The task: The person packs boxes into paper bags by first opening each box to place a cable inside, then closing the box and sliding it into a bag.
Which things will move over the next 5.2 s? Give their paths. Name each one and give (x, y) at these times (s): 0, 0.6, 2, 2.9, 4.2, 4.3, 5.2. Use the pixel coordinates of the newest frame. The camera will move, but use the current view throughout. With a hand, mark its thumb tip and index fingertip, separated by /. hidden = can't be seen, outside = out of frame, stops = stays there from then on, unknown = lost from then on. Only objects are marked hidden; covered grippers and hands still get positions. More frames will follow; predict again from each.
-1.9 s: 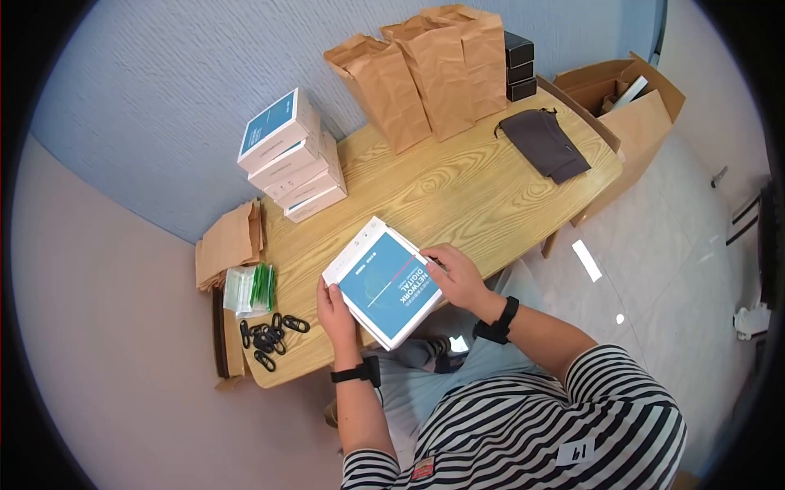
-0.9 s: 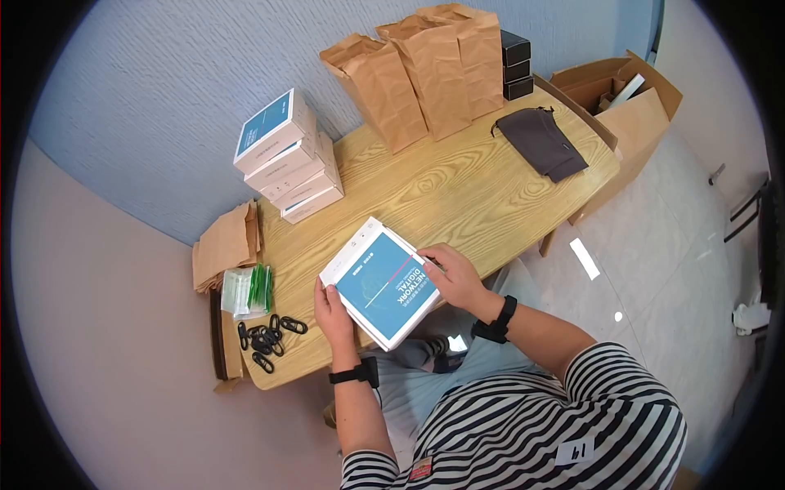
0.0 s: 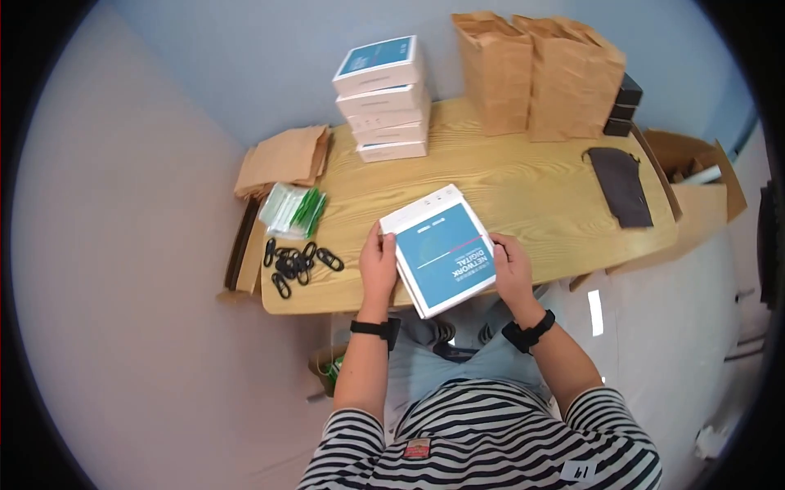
white and teal product box: (443, 254) (441, 252) (440, 246) (441, 233) (479, 230) stops
coiled black cable: hidden hidden hidden hidden hidden (455, 259) (447, 234)
left hand: (389, 235)/(378, 222) (393, 236)/(380, 222) (388, 228)/(386, 215) (393, 225)/(367, 196) (471, 271)/(470, 245) (451, 260)/(450, 242) (439, 238)/(432, 233)
right hand: (495, 247)/(490, 239) (499, 245)/(491, 238) (496, 249)/(494, 238) (495, 242)/(496, 231) (508, 240)/(534, 217) (511, 240)/(534, 219) (508, 238)/(525, 224)

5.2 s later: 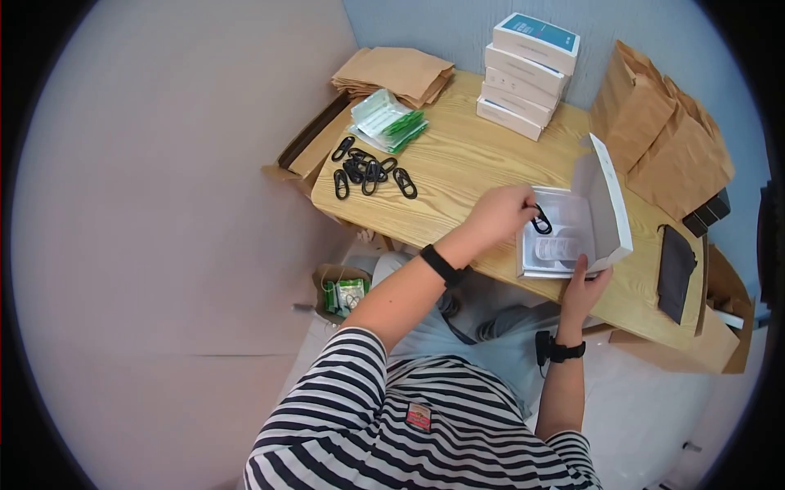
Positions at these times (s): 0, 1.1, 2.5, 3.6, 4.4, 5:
coiled black cable: (540, 219) (403, 180) stops
left hand: (530, 219)/(525, 211) (506, 222)/(501, 221) (505, 224)/(500, 224) (531, 218)/(527, 198) (543, 232)/(522, 205) (528, 271)/(532, 216)

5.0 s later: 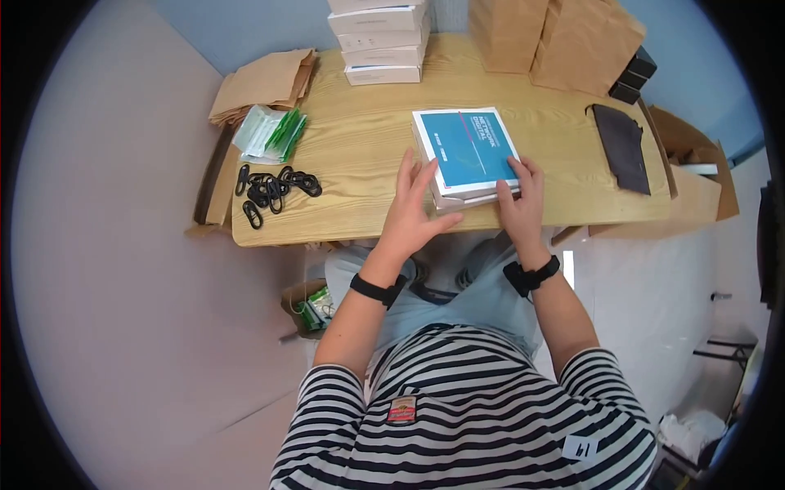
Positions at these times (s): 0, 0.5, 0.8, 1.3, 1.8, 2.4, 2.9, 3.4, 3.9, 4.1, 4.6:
white and teal product box: (469, 153) (475, 155) (480, 156) (471, 152) (469, 147) (470, 158) (477, 158) (470, 170) (462, 166) stops
left hand: (454, 214)/(431, 158) (450, 207)/(433, 165) (403, 122)/(400, 110) (413, 172)/(410, 148) (414, 163)/(411, 156) (417, 185)/(412, 183) (418, 209)/(411, 183) (404, 178)/(379, 146) (420, 187)/(375, 135) (425, 190)/(379, 131) (422, 183)/(380, 124)
right hand: (498, 183)/(511, 161) (508, 178)/(531, 158) (514, 205)/(539, 185) (500, 196)/(518, 172) (505, 174)/(516, 170) (509, 200)/(518, 190) (507, 214)/(528, 184) (525, 193)/(539, 153) (515, 185)/(527, 148) stops

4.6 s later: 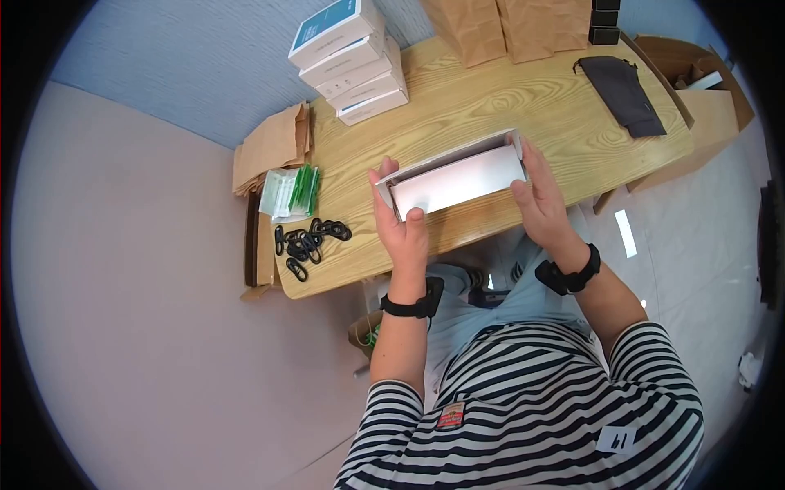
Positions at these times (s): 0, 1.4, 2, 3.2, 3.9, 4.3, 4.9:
left hand: (418, 213)/(371, 167) (427, 203)/(361, 165) (431, 193)/(357, 165) (382, 188)/(377, 158) (385, 192)/(385, 163) (389, 195)/(391, 172) (446, 231)/(422, 209)
right hand: (512, 182)/(514, 138) (508, 172)/(513, 132) (506, 170)/(512, 130) (507, 160)/(505, 125) (517, 143)/(502, 116) (511, 154)/(496, 132) (519, 165)/(513, 148)

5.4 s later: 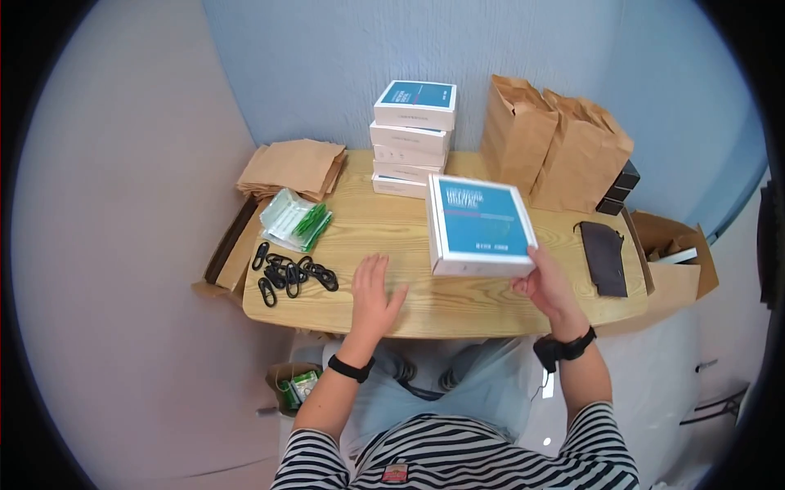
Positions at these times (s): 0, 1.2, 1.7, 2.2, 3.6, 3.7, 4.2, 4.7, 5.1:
white and teal product box: (480, 224) (421, 87) stops
right hand: (529, 245)/(514, 239) (390, 190)/(393, 176) (292, 452)/(305, 438) (302, 454)/(318, 434) (500, 285)/(506, 295) stops

